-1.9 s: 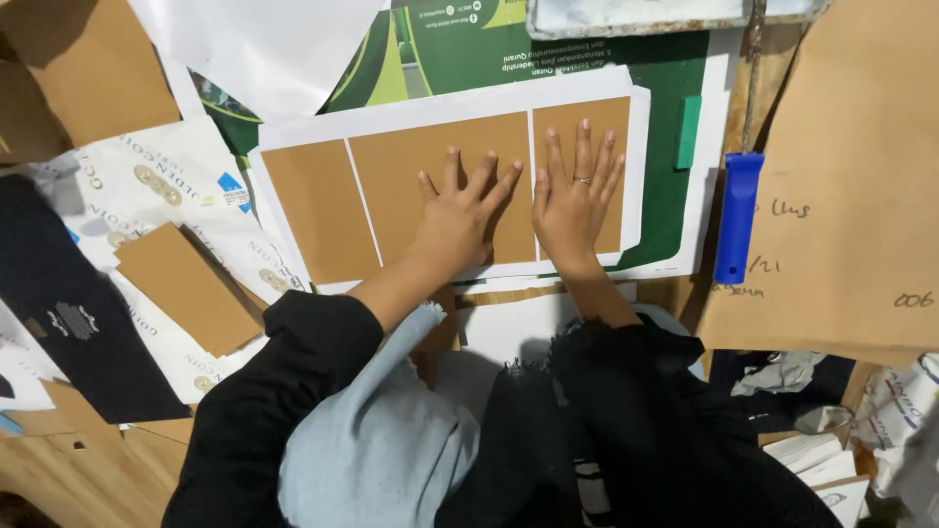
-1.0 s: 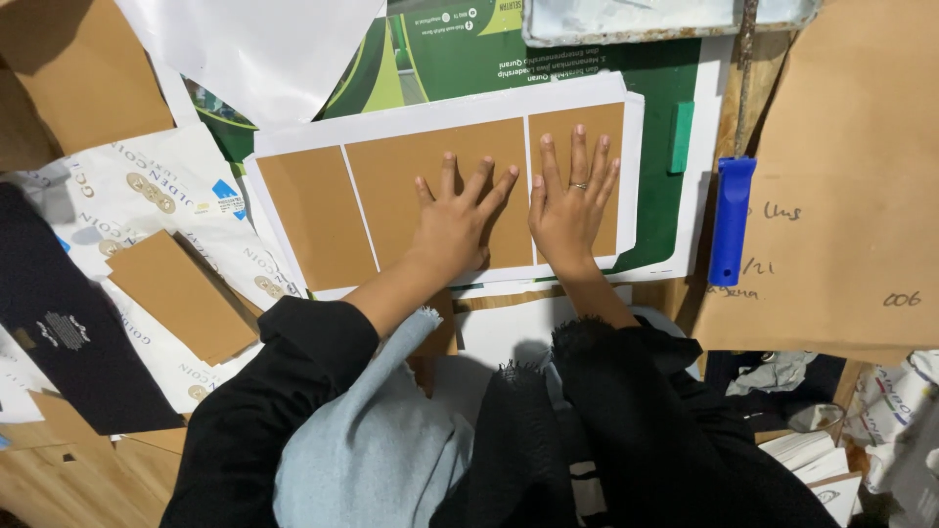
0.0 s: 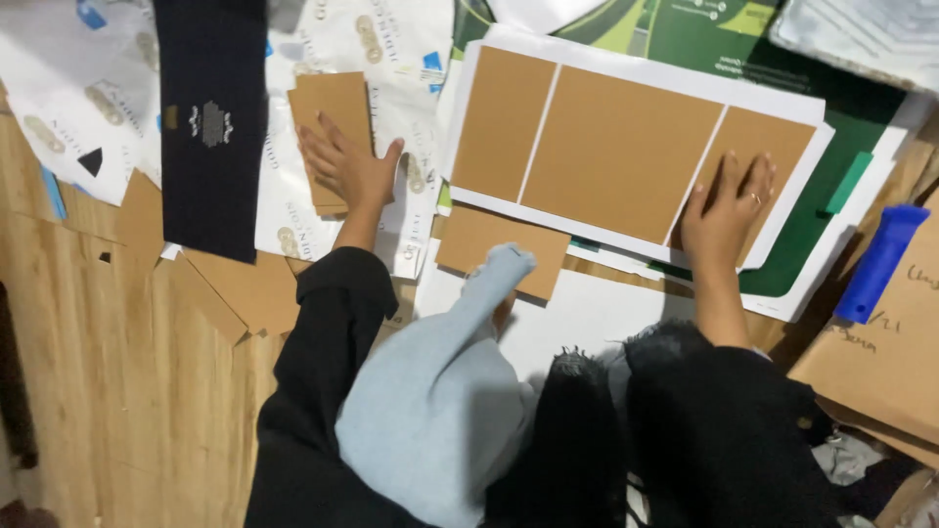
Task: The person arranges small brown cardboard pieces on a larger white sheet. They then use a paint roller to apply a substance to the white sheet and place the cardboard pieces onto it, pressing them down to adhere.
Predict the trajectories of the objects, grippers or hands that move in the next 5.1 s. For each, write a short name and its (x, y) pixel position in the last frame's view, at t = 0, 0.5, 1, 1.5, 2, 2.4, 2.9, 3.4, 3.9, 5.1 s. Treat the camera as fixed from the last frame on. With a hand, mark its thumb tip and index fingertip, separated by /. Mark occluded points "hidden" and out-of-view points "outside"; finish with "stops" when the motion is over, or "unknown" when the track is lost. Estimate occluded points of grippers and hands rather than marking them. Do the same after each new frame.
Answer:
stack of small brown cardboard pieces: (332, 135) (329, 148) (353, 158) (351, 138) (372, 124) (357, 132) (522, 252) (521, 253) (537, 253) (634, 198)
left hand: (398, 142)/(317, 114) (386, 173)/(300, 136) (365, 167)/(304, 144) (351, 140)/(315, 126) (389, 134)/(342, 96) (367, 130)/(329, 119) (508, 274)/(505, 229) (496, 238)/(516, 216) (535, 279)/(531, 217) (598, 247)/(593, 195)
right hand: (707, 182)/(728, 154) (662, 236)/(677, 211) (598, 230)/(606, 210) (598, 217)/(604, 201) (600, 216)/(600, 200) (592, 217)/(597, 200) (530, 275)/(544, 239) (541, 268)/(543, 237) (530, 282)/(561, 233) (639, 216)/(661, 181)

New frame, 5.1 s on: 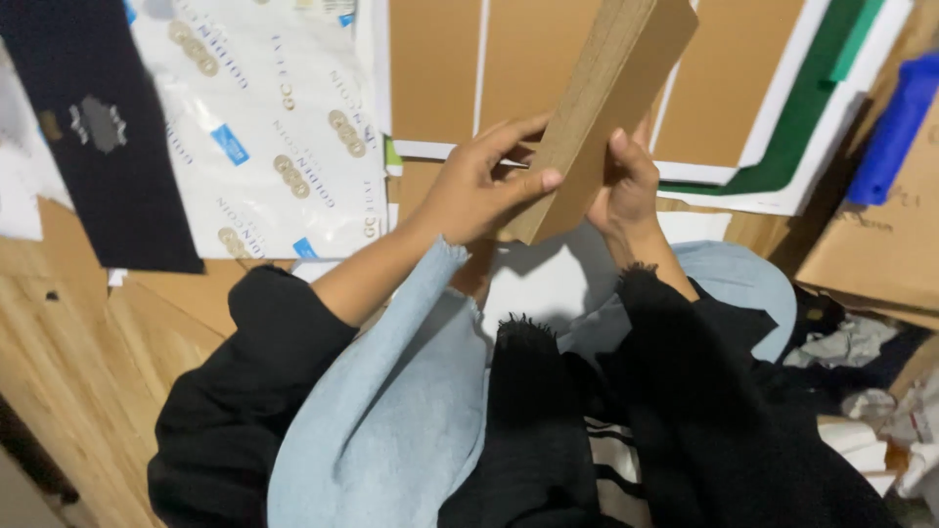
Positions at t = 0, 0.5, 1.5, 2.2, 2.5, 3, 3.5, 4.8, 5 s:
stack of small brown cardboard pieces: (605, 110) (606, 125) (565, 180) (565, 168) (564, 169) (577, 143) (578, 130) (252, 99) (245, 101)
left hand: (569, 184)/(554, 117) (599, 213)/(572, 159) (594, 209)/(553, 78) (595, 162)/(560, 39) (581, 168)/(559, 53) (565, 165)/(567, 158) (553, 141)/(554, 149) (256, 98)/(208, 98) (209, 113)/(134, 73)
right hand: (616, 128)/(637, 78) (624, 147)/(607, 103) (593, 188)/(548, 153) (595, 180)/(553, 146) (592, 184)/(555, 156) (601, 146)/(583, 110) (600, 127)/(588, 95) (532, 153)/(536, 127) (553, 123)/(553, 107)

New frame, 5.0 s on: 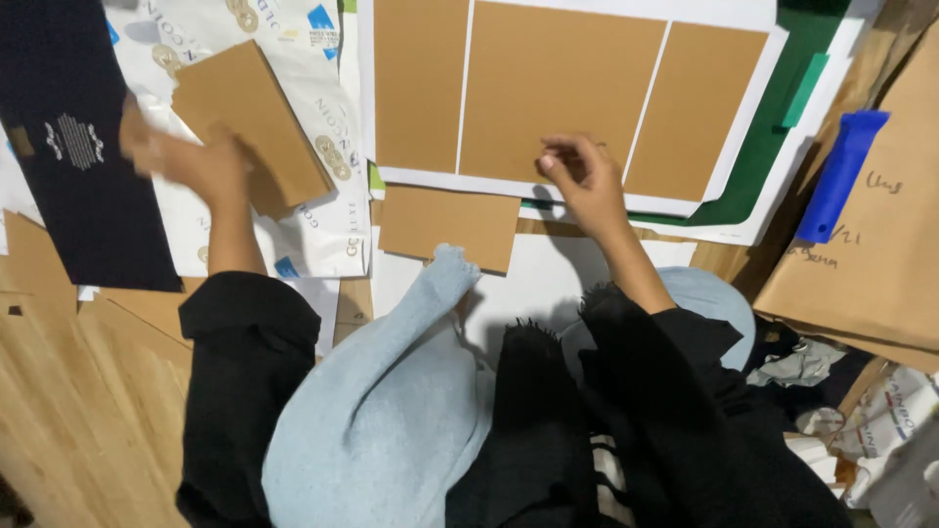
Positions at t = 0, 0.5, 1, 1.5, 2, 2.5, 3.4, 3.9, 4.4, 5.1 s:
left hand: (205, 134)/(131, 95) (517, 84)/outside (514, 82)/outside (515, 82)/outside (517, 83)/outside (513, 83)/outside (405, 26)/outside (518, 69)/(553, 14) (520, 88)/(541, 6) (426, 42)/outside
right hand: (546, 158)/(546, 143) (572, 87)/(596, 3) (576, 90)/outside (580, 88)/(589, 2) (574, 92)/outside (579, 95)/outside (570, 87)/(596, 7) (646, 88)/(661, 13) (675, 95)/(712, 19) (698, 83)/(740, 19)

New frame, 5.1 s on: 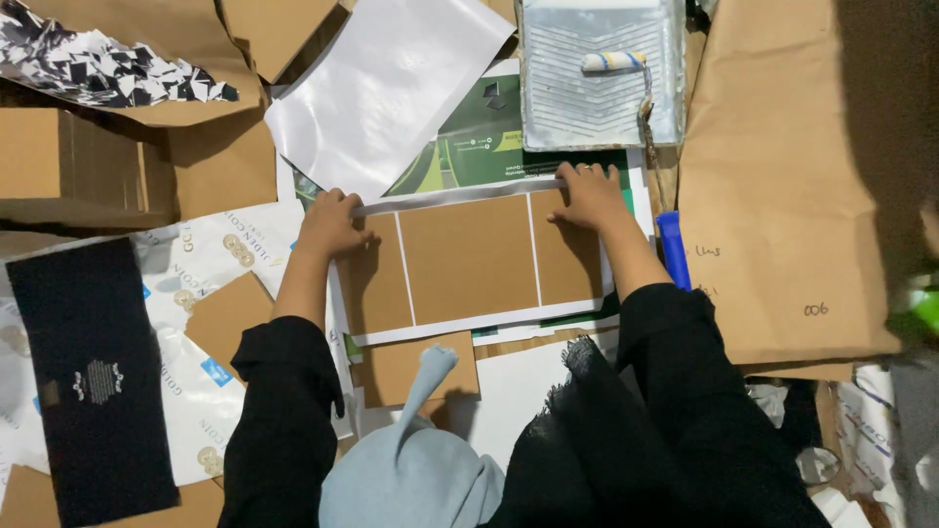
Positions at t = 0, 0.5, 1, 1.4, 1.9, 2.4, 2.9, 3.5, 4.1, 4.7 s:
white sheet with three brown cardboard panels: (469, 258) (469, 268) stops
left hand: (371, 236)/(357, 209) (347, 228)/(329, 225) (352, 309)/(343, 314) (359, 342)/(349, 312) (362, 359)/(352, 317) (361, 358)/(351, 317) (359, 360)/(350, 315) (359, 359)/(351, 318) (359, 357)/(349, 316) (370, 346)/(343, 324)
right hand: (553, 216)/(560, 178) (583, 194)/(600, 200) (590, 284)/(600, 271) (598, 310)/(608, 274) (597, 305)/(605, 268) (595, 306)/(603, 269) (595, 305)/(602, 268) (597, 306)/(603, 269) (595, 304)/(601, 266) (598, 305)/(599, 277)

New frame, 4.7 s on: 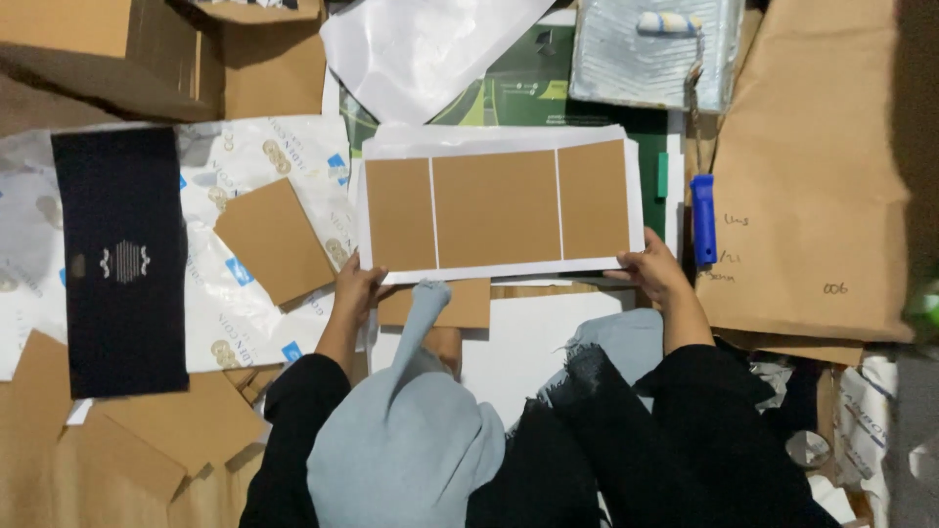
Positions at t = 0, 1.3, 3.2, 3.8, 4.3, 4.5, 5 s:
glossy white paper sheet: (423, 47) (423, 47) (423, 47) (423, 47) outside outside (426, 129)
right hand: (618, 258)/(622, 232) (621, 251)/(628, 223) outside (568, 203)/(573, 189) (565, 220)/(567, 205) (560, 215)/(561, 208) (526, 185)/(478, 199)

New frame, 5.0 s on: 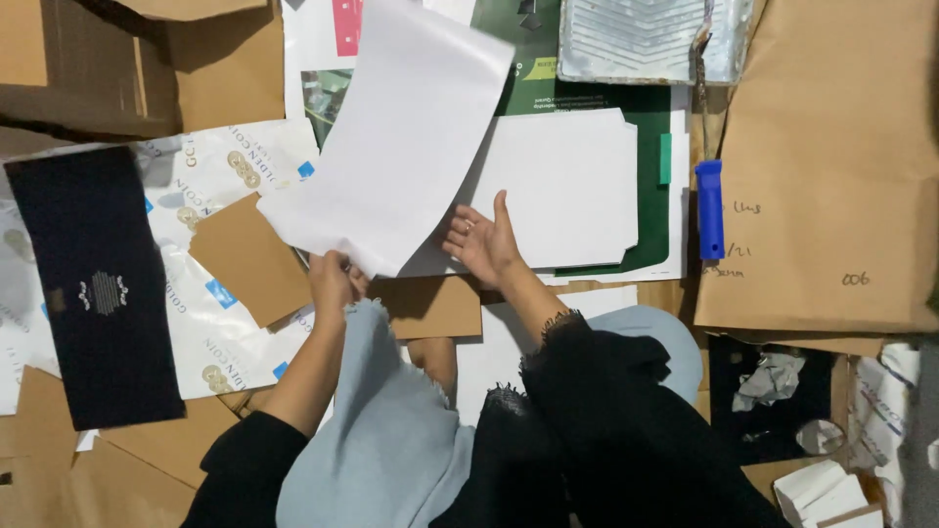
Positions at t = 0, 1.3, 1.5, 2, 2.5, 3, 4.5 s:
glossy white paper sheet: (393, 147) (356, 216) (436, 179) (471, 201) (482, 202) stops
left hand: (346, 255)/(338, 247) (226, 263)/(228, 240) (287, 234)/(288, 219) (328, 244)/(325, 227) (336, 241)/(328, 220) (347, 242)/(337, 208) (347, 236)/(349, 191)
right hand: (510, 195)/(459, 214) (491, 200)/(502, 202) (584, 220)/(607, 207) (612, 204)/(617, 204) (629, 210)/(644, 200) (634, 217)/(654, 184) (623, 199)/(619, 170)

